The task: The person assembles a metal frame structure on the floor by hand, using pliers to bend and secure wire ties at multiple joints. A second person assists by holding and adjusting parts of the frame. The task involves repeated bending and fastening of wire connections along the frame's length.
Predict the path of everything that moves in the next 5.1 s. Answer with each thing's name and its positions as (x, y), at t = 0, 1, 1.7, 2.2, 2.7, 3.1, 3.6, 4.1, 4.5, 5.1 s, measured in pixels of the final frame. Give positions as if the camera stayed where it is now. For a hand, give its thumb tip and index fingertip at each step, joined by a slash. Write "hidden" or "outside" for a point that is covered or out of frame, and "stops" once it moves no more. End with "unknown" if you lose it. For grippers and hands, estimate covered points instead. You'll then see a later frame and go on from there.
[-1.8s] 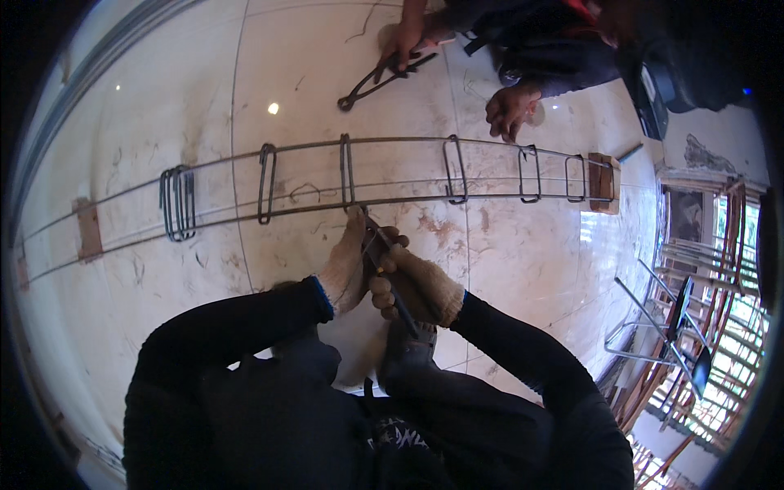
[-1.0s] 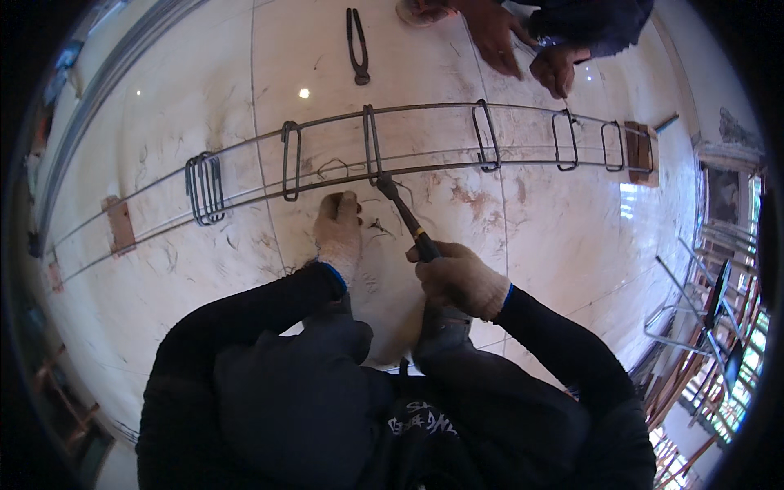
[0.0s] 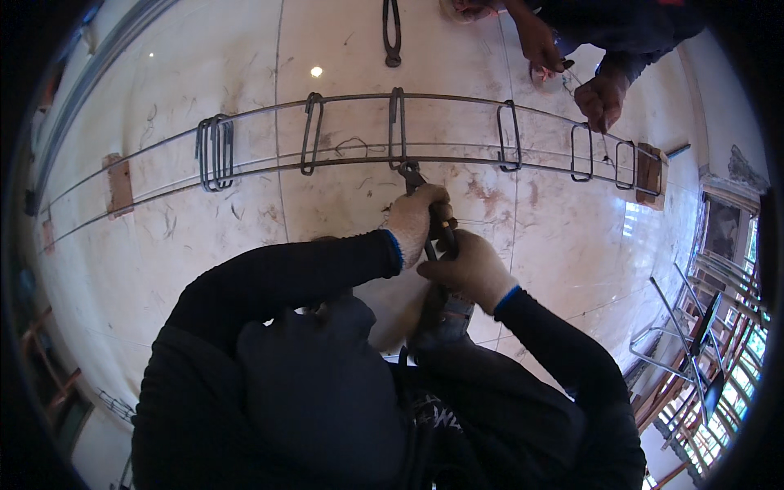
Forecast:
long black pincer pliers with yellow bands: (435, 220) (437, 219) (432, 219) (436, 213) (433, 218) (429, 223) (436, 227) (433, 217) (434, 237) (430, 251)
left hand: (437, 188)/(444, 197) (446, 176)/(457, 191) (453, 195)/(455, 204) (449, 193)/(456, 201) (451, 187)/(455, 204) (445, 181)/(452, 200) (445, 199)/(446, 216) (431, 216)/(429, 218) (419, 223)/(406, 242) (414, 257)/(403, 239)
right hand: (427, 267)/(440, 251) (440, 254)/(431, 256) (445, 255)/(428, 254) (441, 255)/(438, 256) (457, 253)/(428, 256) (436, 258)/(428, 256) (436, 259)/(419, 250) (464, 279)/(445, 252) (463, 251)/(461, 260) (442, 244)/(445, 224)

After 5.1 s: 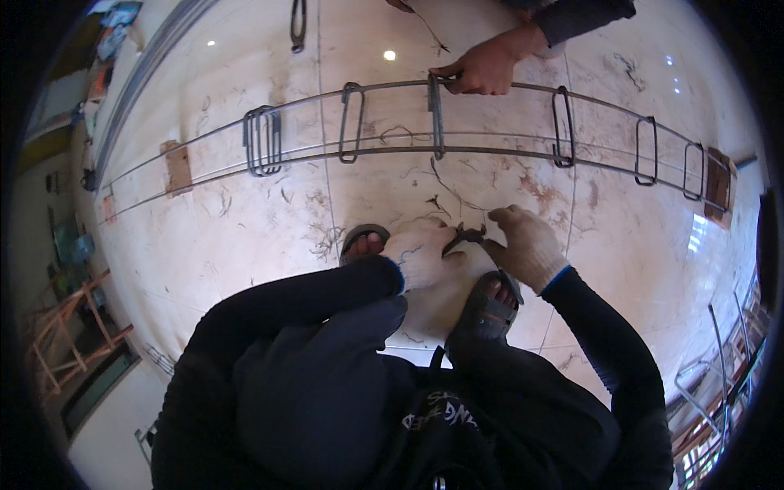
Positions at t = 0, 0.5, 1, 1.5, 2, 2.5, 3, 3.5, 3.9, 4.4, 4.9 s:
long black pincer pliers with yellow bands: (472, 249) (401, 263) stops
single rectangular steel stirrup: (350, 122) (350, 122) (326, 126) (307, 130) (307, 130) (315, 127) (325, 124) (326, 127) (326, 125) (320, 127) (318, 128)
bunch of rectangular steel stirrups: (262, 141) (262, 141) (262, 141) (267, 138) (234, 147) (214, 156) stops
thin piece of tie wire: (453, 192) (453, 192) (381, 246) (333, 244) (367, 244) (394, 242) stops
left hand: (460, 253)/(452, 232) (333, 137)/(316, 135) (332, 127)/(326, 139) (273, 131)/(263, 135) (239, 139)/(246, 140) (327, 133)/(325, 134) (337, 118)/(345, 127) (335, 126)/(345, 132) (336, 138)/(338, 133) (327, 163)/(323, 151) (327, 161)/(321, 153)
right hand: (491, 242)/(497, 221) (456, 195)/(464, 188) (428, 242)/(426, 236) (373, 245)/(375, 238) (381, 268)/(382, 261) (387, 263)/(414, 229) (355, 170)/(404, 115) (345, 157)/(408, 106) (347, 159)/(409, 121) (347, 123)/(349, 106) (333, 96)/(339, 92)

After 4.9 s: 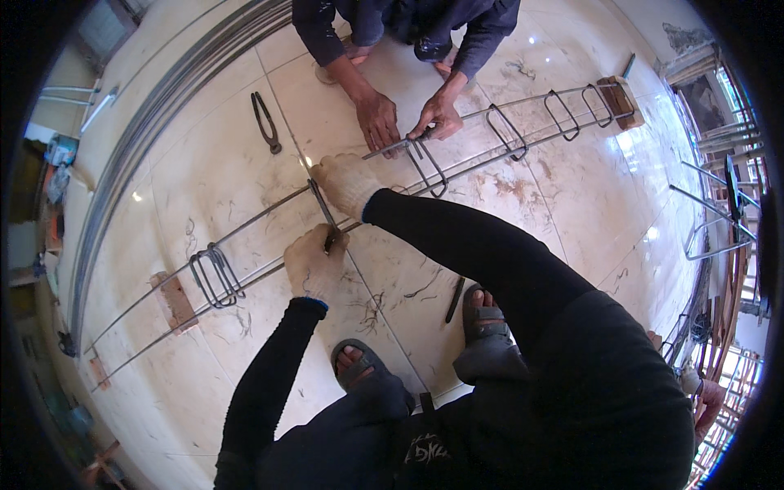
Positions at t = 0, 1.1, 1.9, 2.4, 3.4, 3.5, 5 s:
thin piece of tie wire: (424, 287) (424, 287) (420, 286) (409, 290) (400, 278) (402, 276) (368, 244)
left hand: (345, 236)/(333, 233) (340, 235)/(329, 233) (342, 236)/(330, 230) (399, 297)/(389, 270) (386, 299)/(388, 300) (388, 302)/(390, 301) (372, 255)/(382, 259)
right hand: (322, 182)/(324, 179) (500, 226)/(499, 220) (444, 276)/(444, 272) (423, 285)/(418, 281) (424, 287)/(426, 286) (425, 280)/(429, 281) (375, 229)/(376, 221)

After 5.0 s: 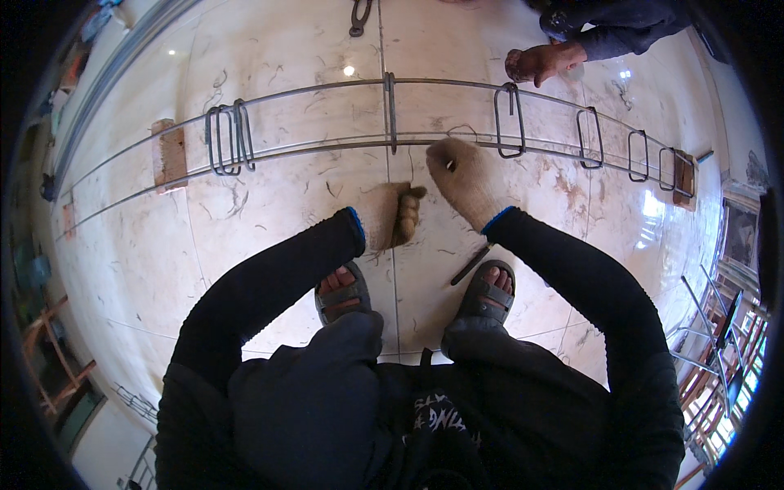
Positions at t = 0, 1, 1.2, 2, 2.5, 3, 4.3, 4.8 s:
thin piece of tie wire: (413, 169) (399, 157) (394, 152) (395, 144) (391, 143) stops
left hand: (407, 183)/(418, 191) (386, 178)/(403, 185) (387, 171)/(401, 180) (395, 167)/(388, 177) (389, 155)/(381, 157) (378, 151)/(375, 150) (379, 135)/(374, 147) (368, 122)/(381, 116)
right hand: (431, 158)/(433, 150) (407, 115)/(411, 118) (399, 122)/(406, 123) (402, 130)/(398, 124) (399, 130)/(397, 124) (396, 132)/(400, 125) (401, 144)/(397, 147) (395, 156)/(396, 135)

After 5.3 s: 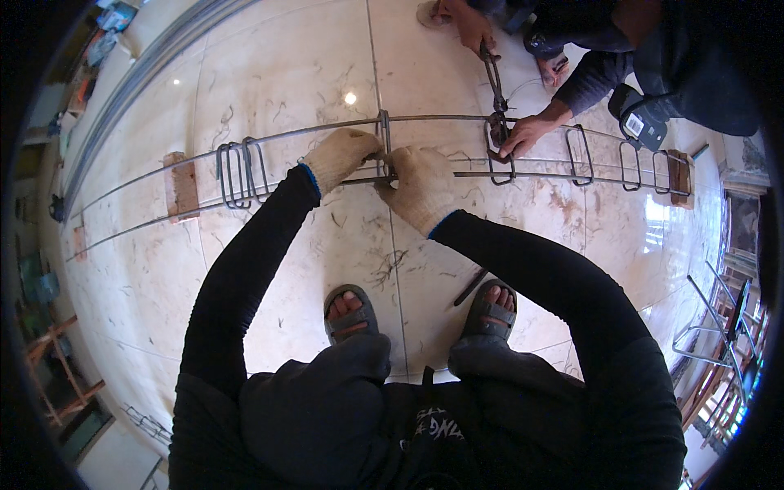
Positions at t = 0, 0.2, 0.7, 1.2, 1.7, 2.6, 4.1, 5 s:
left hand: (371, 151)/(376, 153) (368, 152)/(374, 148) (381, 159)/(378, 164) (348, 132)/(349, 134) (390, 203)/(385, 181) (380, 187)/(380, 193) (389, 170)/(376, 177) (381, 156)/(376, 172)

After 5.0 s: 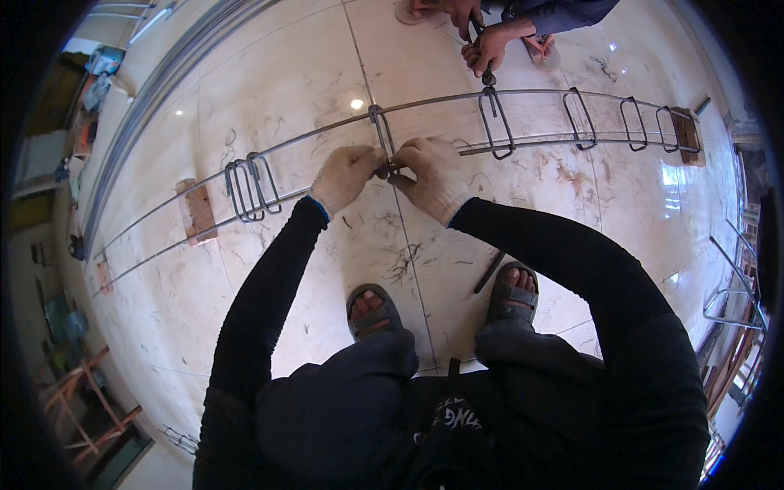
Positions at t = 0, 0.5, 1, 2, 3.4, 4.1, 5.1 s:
single rectangular steel stirrup: (383, 140) (383, 142) (386, 143) (395, 142) (386, 155) (389, 164) (383, 146)
left hand: (381, 153)/(380, 169) (377, 153)/(380, 171) (382, 171)/(380, 171) (392, 174)/(393, 169) (382, 169)/(382, 163) (392, 187)/(389, 177) (374, 168)/(378, 178)
right hand: (395, 176)/(395, 165) (393, 178)/(392, 173) (398, 169)/(397, 163) (428, 115)/(428, 115) (399, 142)/(402, 150) (378, 152)/(367, 142) (417, 167)/(464, 114)

